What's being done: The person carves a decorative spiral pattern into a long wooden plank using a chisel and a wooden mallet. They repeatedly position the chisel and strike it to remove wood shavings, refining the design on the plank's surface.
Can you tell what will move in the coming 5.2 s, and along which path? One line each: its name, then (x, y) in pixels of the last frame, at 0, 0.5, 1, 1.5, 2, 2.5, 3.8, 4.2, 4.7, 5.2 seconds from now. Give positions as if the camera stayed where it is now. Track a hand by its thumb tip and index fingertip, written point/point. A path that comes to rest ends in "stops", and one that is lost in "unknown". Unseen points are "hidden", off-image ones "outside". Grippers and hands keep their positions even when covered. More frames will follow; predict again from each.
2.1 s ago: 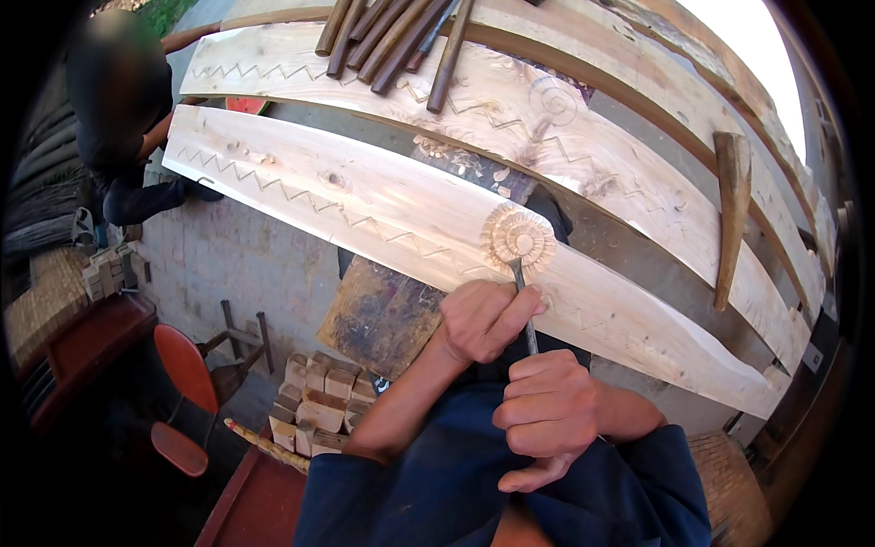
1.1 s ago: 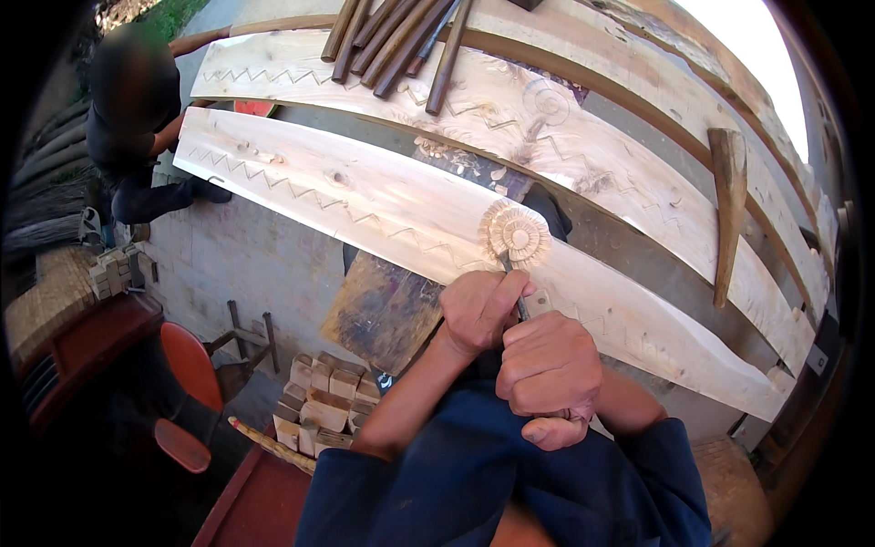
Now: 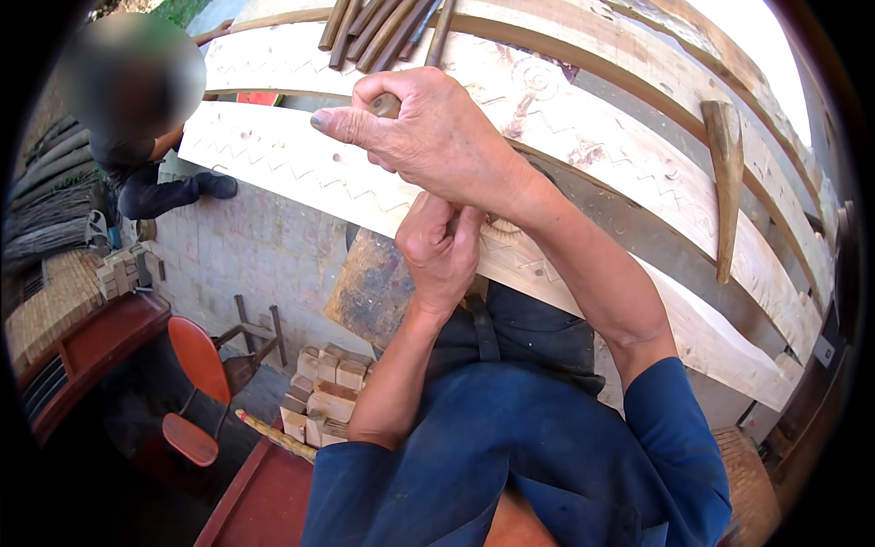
wooden-handled carving chisel: (416, 150) (413, 152) (399, 172) (523, 288) (542, 287) (539, 281) (554, 297) (556, 296) (568, 277) (447, 283)
left hand: (476, 197)/(465, 193) (474, 194)/(465, 197) (468, 207)/(460, 220) (518, 256)/(523, 237) (516, 257)/(537, 239) (523, 251)/(532, 233) (529, 258)/(544, 246) (528, 258)/(544, 246) (533, 250)/(542, 239) (497, 254)/(486, 240)
right hand: (316, 129)/(359, 142) (312, 132)/(364, 146) (303, 166)/(359, 164) (473, 444)/(534, 388) (566, 436)/(576, 375) (546, 410)/(569, 367) (596, 413)/(569, 382) (613, 400)/(574, 379) (655, 307)/(617, 347) (334, 371)/(395, 336)

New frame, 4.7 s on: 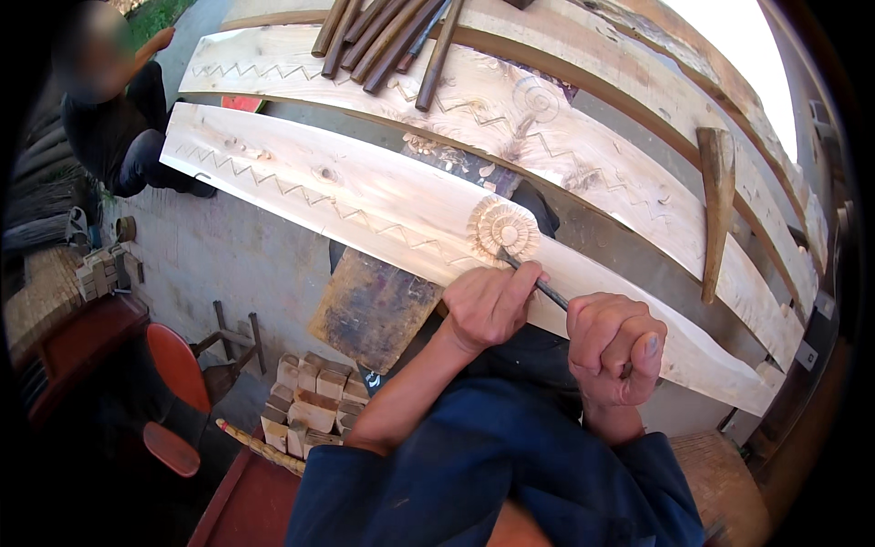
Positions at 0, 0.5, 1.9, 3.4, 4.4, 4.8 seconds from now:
wooden-handled carving chisel: (563, 304) (442, 309) (420, 262) (665, 160) (639, 123) (598, 295)
left hand: (525, 272)/(536, 262) (491, 278)/(479, 263) (477, 240)/(459, 238) (545, 270)/(528, 254) (552, 276)/(548, 249) (570, 286)/(579, 252)
right hand: (652, 341)/(610, 374) (328, 401)/(391, 366) (297, 279)/(344, 264) (716, 207)/(676, 177) (688, 164)/(667, 145) (653, 384)/(639, 331)

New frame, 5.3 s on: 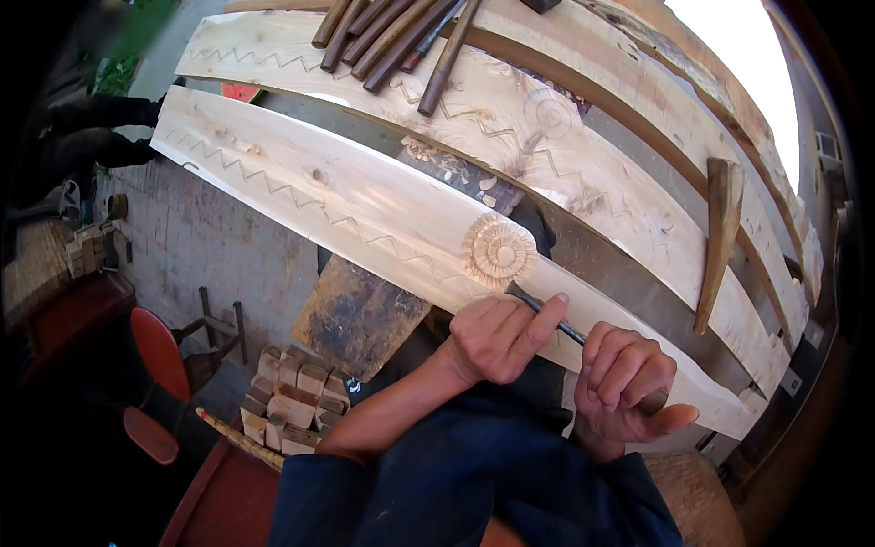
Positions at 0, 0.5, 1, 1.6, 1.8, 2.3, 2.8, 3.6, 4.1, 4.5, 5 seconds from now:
wooden-handled carving chisel: (580, 339) (556, 329) (554, 328) (564, 333) (559, 329) (555, 325) (543, 334) (397, 283) stops
left hand: (534, 317)/(561, 287) (538, 304)/(553, 288) (536, 303)/(548, 290) (530, 307)/(553, 294) (533, 306)/(551, 290) (536, 303)/(547, 287) (531, 315)/(534, 294) (457, 266)/(440, 248) (458, 262)/(448, 259) (458, 264)/(443, 251) (468, 272)/(451, 243)
right hand: (703, 426)/(626, 404) (666, 429)/(592, 400) (666, 416)/(593, 398) (680, 411)/(607, 405) (669, 406)/(602, 400) (670, 403)/(598, 394) (606, 461)/(571, 405) (279, 337)/(329, 300) (279, 323)/(329, 293) (280, 319)/(334, 292) (285, 316)/(341, 293)

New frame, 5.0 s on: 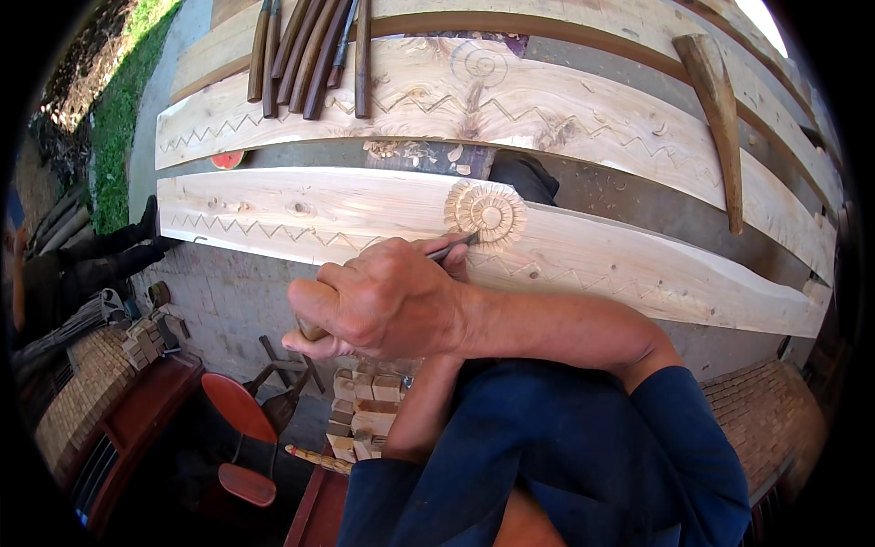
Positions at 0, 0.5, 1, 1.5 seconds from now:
wooden-handled carving chisel: (399, 273) (401, 268) (403, 263) (501, 336)
left hand: (469, 244)/(451, 221) (468, 240)/(451, 224) (467, 239)/(453, 227) (531, 291)/(522, 282)
right hand: (303, 336)/(340, 302) (295, 322)/(335, 295) (297, 307)/(334, 285) (406, 421)/(459, 408)

